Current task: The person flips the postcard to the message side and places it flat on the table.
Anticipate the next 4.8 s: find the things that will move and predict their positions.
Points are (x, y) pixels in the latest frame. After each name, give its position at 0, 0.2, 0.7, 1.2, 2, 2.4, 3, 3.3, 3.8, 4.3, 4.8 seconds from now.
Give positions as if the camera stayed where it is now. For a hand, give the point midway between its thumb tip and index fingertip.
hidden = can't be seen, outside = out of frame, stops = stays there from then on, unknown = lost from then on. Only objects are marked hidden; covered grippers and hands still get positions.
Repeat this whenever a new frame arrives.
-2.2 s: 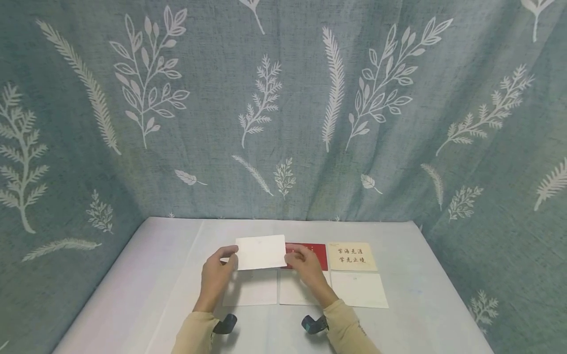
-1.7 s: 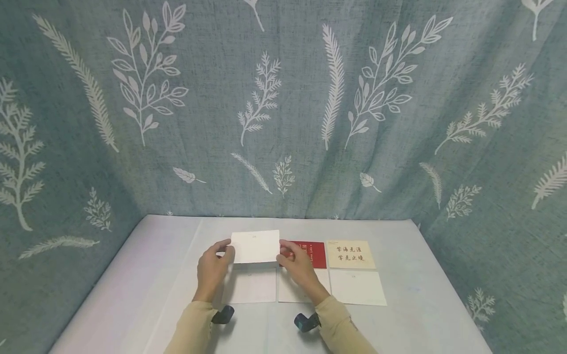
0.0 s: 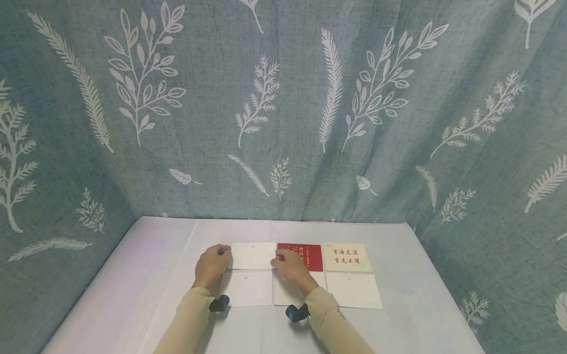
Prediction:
left hand: (221, 249) (221, 249) (238, 244) (264, 245) (271, 250) (271, 250) (271, 254) (272, 253) (270, 243) (266, 248) (271, 252)
right hand: (267, 256) (267, 256) (277, 252) (304, 248) (315, 252) (314, 252) (313, 253) (312, 252) (316, 245) (316, 250) (319, 252)

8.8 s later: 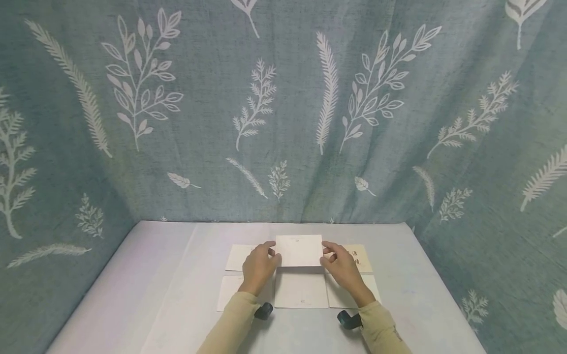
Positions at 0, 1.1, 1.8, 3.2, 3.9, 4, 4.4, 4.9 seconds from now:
left hand: (269, 249) (271, 257) (279, 252) (318, 266) (317, 266) (317, 266) (316, 253) (307, 252)
right hand: (315, 250) (314, 258) (333, 252) (360, 256) (361, 250) (361, 250) (363, 252) (355, 257)

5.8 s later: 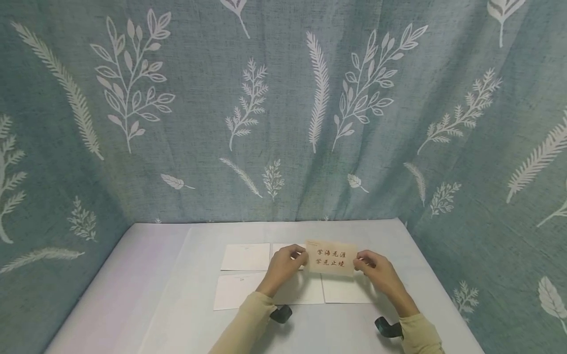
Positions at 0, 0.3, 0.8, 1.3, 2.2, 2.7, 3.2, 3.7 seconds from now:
cream postcard with calligraphy: (331, 258) (332, 260) (333, 262) (333, 258) (339, 253) (342, 242) (344, 237) (343, 245)
left hand: (300, 253) (302, 253) (302, 254) (299, 250) (306, 245) (311, 236) (314, 235) (315, 244)
right hand: (346, 259) (347, 260) (348, 259) (348, 254) (355, 251) (357, 241) (358, 236) (356, 246)

